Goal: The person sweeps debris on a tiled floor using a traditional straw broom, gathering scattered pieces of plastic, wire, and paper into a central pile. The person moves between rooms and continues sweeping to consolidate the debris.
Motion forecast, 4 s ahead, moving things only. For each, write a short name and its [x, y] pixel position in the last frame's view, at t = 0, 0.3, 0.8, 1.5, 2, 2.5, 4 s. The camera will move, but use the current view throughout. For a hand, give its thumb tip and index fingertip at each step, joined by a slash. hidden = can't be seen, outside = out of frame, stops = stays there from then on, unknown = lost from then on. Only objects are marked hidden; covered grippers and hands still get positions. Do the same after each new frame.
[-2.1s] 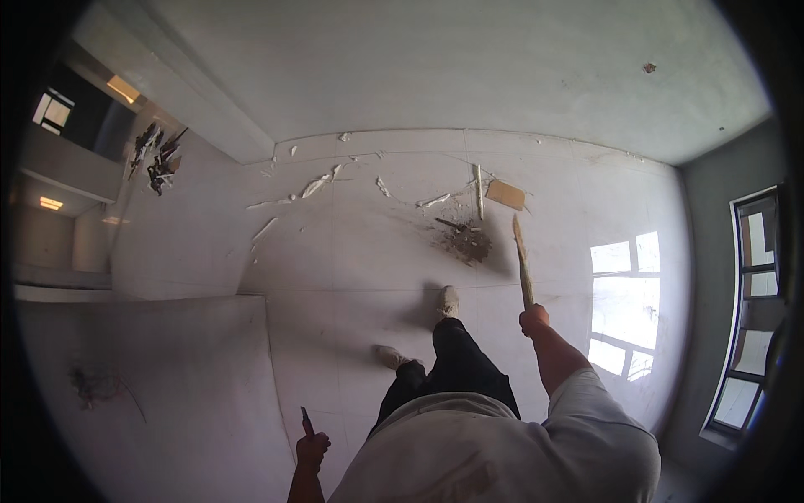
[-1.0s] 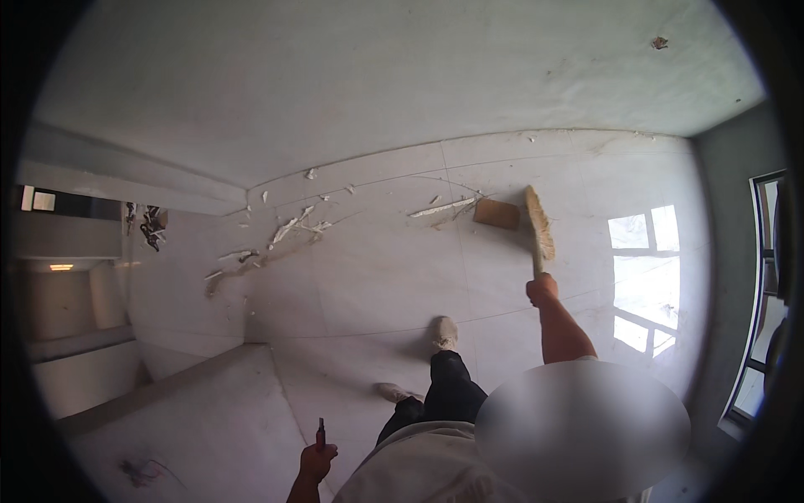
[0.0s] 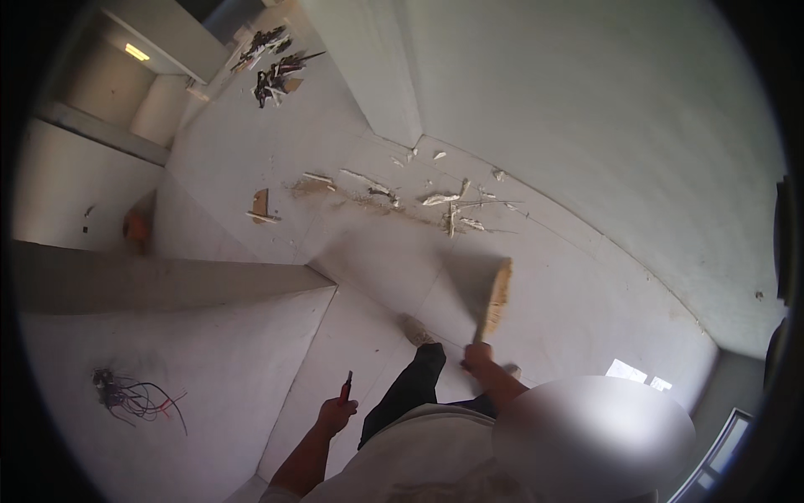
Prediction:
straw broom: [494, 308] [358, 234] [541, 236] [380, 159] [403, 143] [468, 205] [284, 160]
red utility knife: [345, 389] [307, 390] [311, 382] [312, 328] [315, 329] [316, 314] [317, 273]
white foam scraps: [442, 201] [442, 201] [442, 201] [348, 175] [328, 169] [328, 169] [275, 166]
left hand: [355, 403]/[352, 410] [320, 401]/[322, 409] [326, 396]/[327, 402] [327, 339]/[331, 348] [329, 338]/[331, 351] [329, 323]/[330, 335] [324, 259]/[337, 267]
right hand: [460, 364]/[469, 363] [398, 288]/[402, 278] [534, 261]/[534, 264] [423, 207]/[426, 202] [449, 189]/[451, 179] [442, 228]/[444, 227] [310, 127]/[312, 129]

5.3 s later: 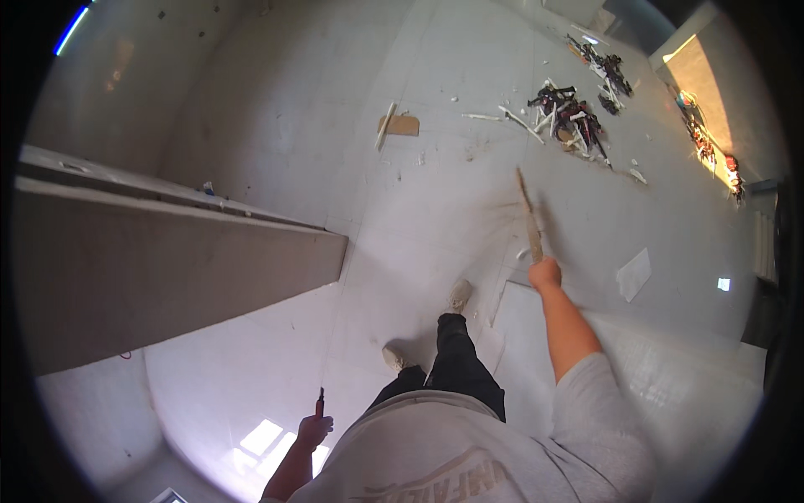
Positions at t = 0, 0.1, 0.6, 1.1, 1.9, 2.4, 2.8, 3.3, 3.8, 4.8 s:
straw broom: [530, 220] [519, 206] [370, 210] [353, 195] [555, 99] [483, 110] [409, 178] [577, 116] [578, 232] [554, 151]
red utility knife: [319, 404] [329, 393] [350, 331] [311, 311] [376, 166] [376, 170] [307, 239] [365, 155] [450, 82] [495, 12]
white foam scraps: [540, 123] [540, 123] [540, 123] [540, 123] [576, 133] stops
left hand: [330, 419]/[330, 424] [340, 404]/[339, 411] [364, 345]/[362, 353] [324, 325]/[325, 335] [387, 174]/[386, 185] [385, 179]/[375, 192] [315, 254]/[308, 267] [370, 168]/[363, 178] [449, 93]/[439, 98] [492, 15]/[485, 17]
right hand: [537, 265]/[538, 262] [524, 257]/[525, 257] [424, 242]/[422, 235] [388, 209]/[390, 211] [571, 127]/[571, 131] [521, 155]/[518, 154] [442, 203]/[439, 205] [588, 172]/[590, 175] [550, 232]/[550, 239] [545, 141]/[544, 139]

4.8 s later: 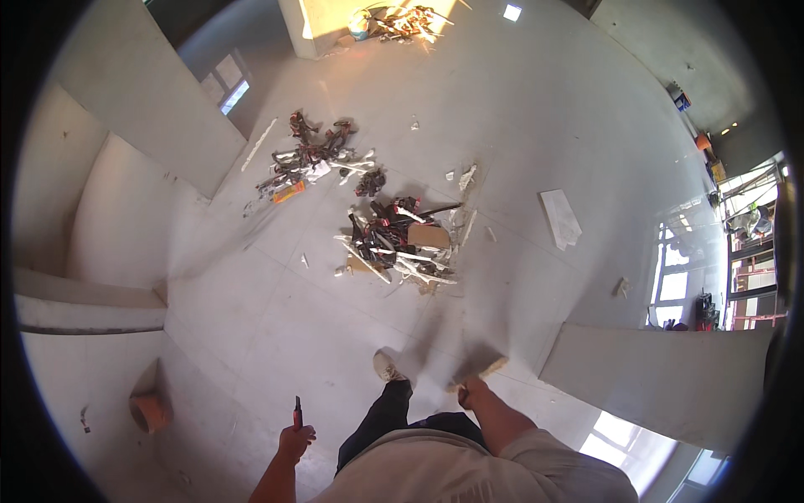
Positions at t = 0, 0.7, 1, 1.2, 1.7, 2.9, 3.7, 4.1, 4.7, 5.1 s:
straw broom: [479, 375] [430, 165] [394, 217] [359, 293] [389, 168] [259, 152] [250, 183] [294, 182] [367, 41] [269, 121]
red utility knife: [298, 414] [309, 435] [367, 433] [375, 423] [362, 434] [265, 335] [228, 288] [219, 305] [248, 158] [228, 188]
brown cardboard piece with rounded corner: [428, 235] [409, 142] [396, 92] [398, 79] [398, 79] [398, 79] [398, 79] [398, 79] hidden hidden
white foam scraps: [415, 265] [394, 159] [404, 127] [413, 109] [413, 109] [413, 109] [413, 109] [413, 109] hidden hidden
pile of black and red plastic scraps: [391, 230] [370, 168] [377, 142] [388, 130] [388, 130] [388, 130] [388, 130] [388, 130] [411, 66] [390, 59]
pile of dark tape and white strips: [314, 155] [314, 155] [314, 155] [314, 155] [314, 155] [312, 144] [352, 109] [352, 109] hidden hidden
orange packet: [289, 191] [289, 191] [289, 191] [289, 191] [289, 191] [289, 191] [289, 191] [284, 175] [370, 14] outside
left hand: [311, 429]/[313, 434] [327, 444]/[330, 451] [386, 440]/[390, 446] [394, 430]/[398, 434] [378, 438]/[384, 444] [282, 344]/[285, 347] [237, 294]/[240, 304] [231, 313]/[232, 316] [256, 160]/[255, 168] [232, 191]/[233, 198]
right hand: [465, 379]/[464, 382] [438, 220]/[440, 224] [437, 301]/[441, 305] [421, 320]/[423, 320] [431, 184]/[432, 187] [290, 152]/[290, 153] [296, 191]/[297, 189] [335, 184]/[336, 186] [380, 65]/[387, 62] [301, 139]/[303, 141]

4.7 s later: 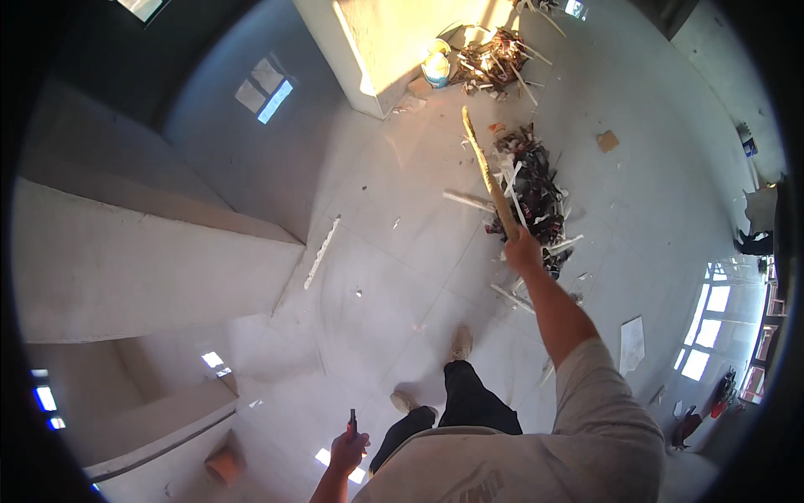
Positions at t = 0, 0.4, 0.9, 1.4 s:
straw broom: [489, 179] [348, 305] [285, 318] [412, 185]
red utility knife: [352, 424] [323, 417] [288, 397] [260, 379]
pile of black and red plastic scraps: [534, 195] [512, 193] stops
orange packet: [498, 128] [438, 83] stops
long white foam strip: [322, 251] [322, 251] [322, 251] [406, 129]
left hand: [365, 436]/[366, 441] [334, 430]/[335, 432] [262, 425]/[260, 428] [269, 398]/[269, 394]
right hand: [510, 243]/[517, 231] [402, 360]/[402, 355] [309, 339]/[309, 337] [415, 238]/[417, 239]

